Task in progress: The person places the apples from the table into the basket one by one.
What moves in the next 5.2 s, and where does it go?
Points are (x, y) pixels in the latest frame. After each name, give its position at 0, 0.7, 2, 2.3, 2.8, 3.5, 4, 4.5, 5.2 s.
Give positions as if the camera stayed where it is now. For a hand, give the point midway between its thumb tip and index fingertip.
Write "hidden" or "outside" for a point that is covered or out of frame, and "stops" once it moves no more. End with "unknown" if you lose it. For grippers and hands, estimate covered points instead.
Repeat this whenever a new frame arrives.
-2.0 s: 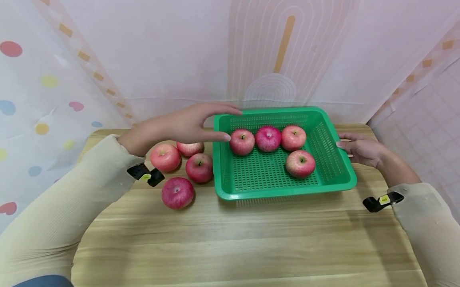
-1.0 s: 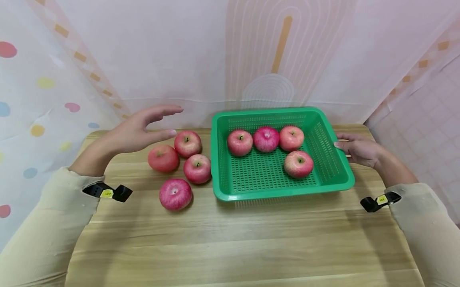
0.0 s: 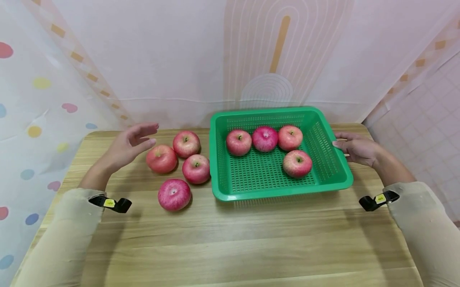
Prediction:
light red apple: (162, 159) (162, 159) (162, 159) (162, 158) (162, 159) (155, 157) (146, 154) (147, 152) (148, 148)
left hand: (148, 134) (151, 144) (160, 152) (161, 153) (161, 153) (153, 150) (146, 147) (147, 146) (149, 142)

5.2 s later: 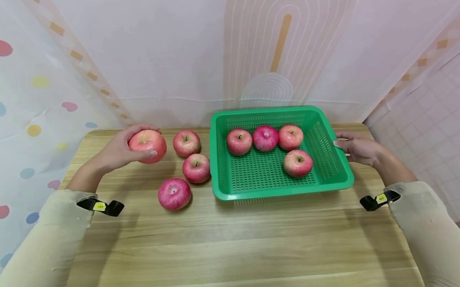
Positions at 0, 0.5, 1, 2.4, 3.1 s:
light red apple: (148, 147) (152, 144) (160, 138) (200, 126) (225, 121)
left hand: (149, 141) (152, 139) (161, 134) (201, 122) (226, 118)

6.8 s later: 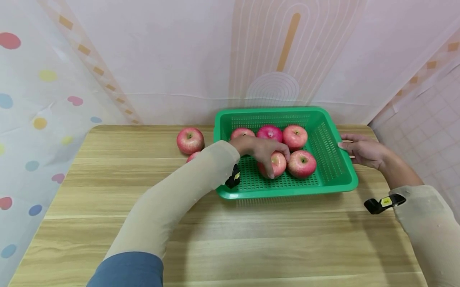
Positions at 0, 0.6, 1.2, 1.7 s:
left hand: (269, 169) (269, 169) (269, 168) (277, 162)

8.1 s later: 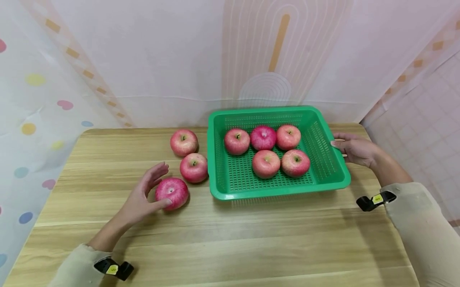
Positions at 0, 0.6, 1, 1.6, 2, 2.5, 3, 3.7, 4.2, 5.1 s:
deep pink apple: (172, 194) (172, 194) (173, 194) (172, 194) (173, 194) (168, 193) (162, 189) (158, 178) (158, 171) (161, 156)
left hand: (159, 181) (167, 184) (170, 185) (173, 190) (173, 191) (169, 188) (163, 183) (159, 174) (158, 166) (162, 153)

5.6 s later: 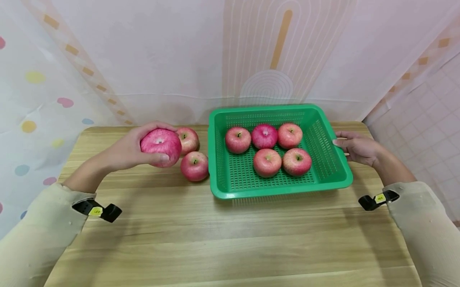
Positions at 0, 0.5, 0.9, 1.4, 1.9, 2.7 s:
deep pink apple: (161, 147) (170, 141) (181, 137) (197, 136) (208, 133) (229, 137)
left hand: (163, 146) (172, 139) (183, 135) (198, 133) (210, 131) (228, 138)

